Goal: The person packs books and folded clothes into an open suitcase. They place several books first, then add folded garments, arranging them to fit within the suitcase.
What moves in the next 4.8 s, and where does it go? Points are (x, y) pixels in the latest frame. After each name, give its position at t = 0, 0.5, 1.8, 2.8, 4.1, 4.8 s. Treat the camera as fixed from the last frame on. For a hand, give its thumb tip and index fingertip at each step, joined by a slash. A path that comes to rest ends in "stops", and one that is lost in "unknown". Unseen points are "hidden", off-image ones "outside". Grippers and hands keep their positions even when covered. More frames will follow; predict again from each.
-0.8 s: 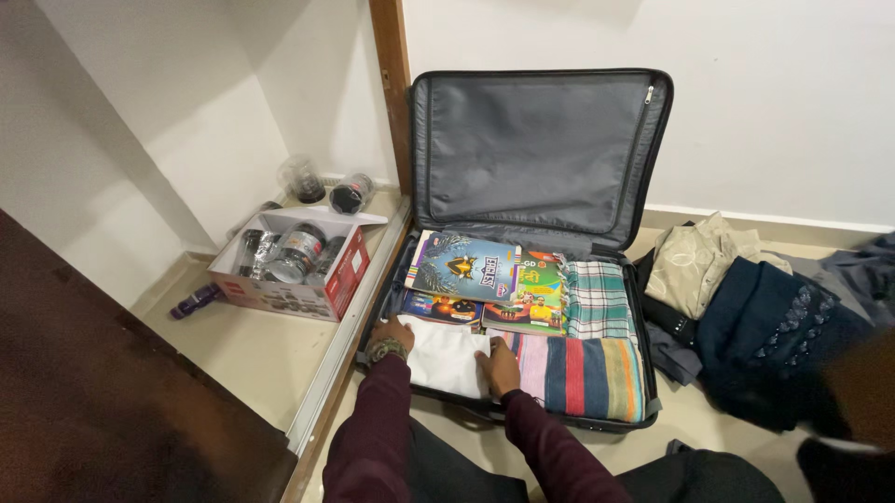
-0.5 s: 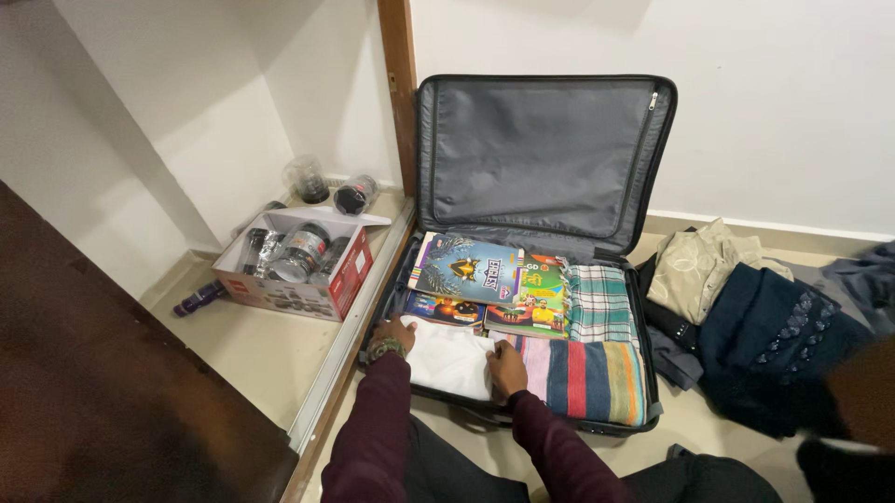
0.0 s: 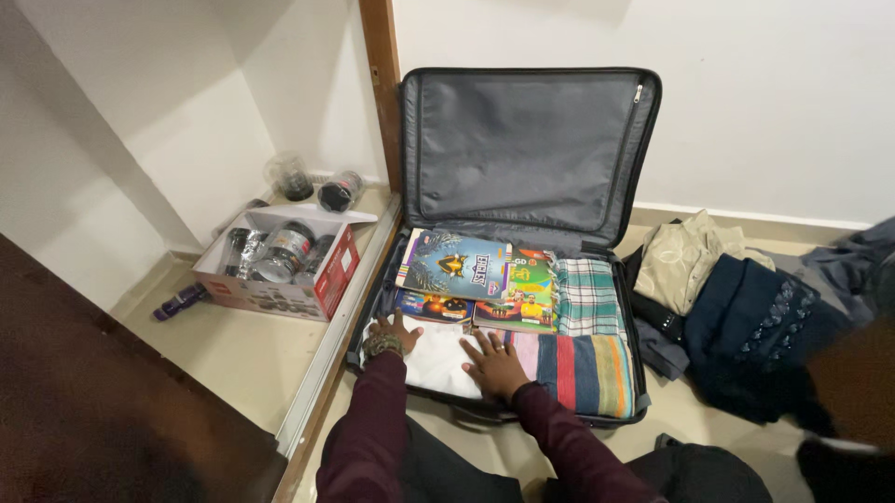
blue Eagles notebook: (454, 265) (454, 265) (436, 288) (441, 276) (439, 281) (436, 286)
left hand: (423, 331)/(396, 307) (468, 331)/(459, 318) (407, 274)/(409, 271) (480, 321)/(473, 287) (455, 267)/(434, 236) (462, 266)/(445, 243)
right hand: (464, 374)/(462, 344) (537, 381)/(530, 355) (525, 378)/(521, 362) stops

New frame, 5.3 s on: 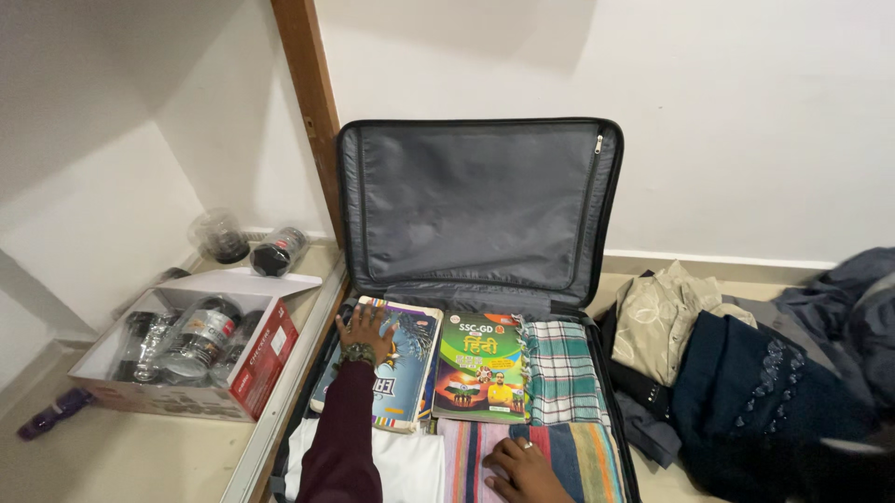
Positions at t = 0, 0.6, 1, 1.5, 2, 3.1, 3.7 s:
navy embroidered garment: (762, 397) (762, 397) (762, 397) (762, 397) (762, 397) (778, 403) (780, 406)
left hand: (394, 325)/(380, 305) (415, 344)/(394, 327) (426, 390)/(403, 367) (432, 411)/(407, 385) (526, 481)/(511, 426) (524, 472)/(512, 422) (522, 469)/(509, 421)
right hand: (487, 482)/(486, 466) (489, 485)/(488, 468) (517, 488)/(515, 441) (528, 491)/(533, 445) (677, 413)/(698, 395) (749, 379)/(773, 366) (683, 364)/(746, 356)

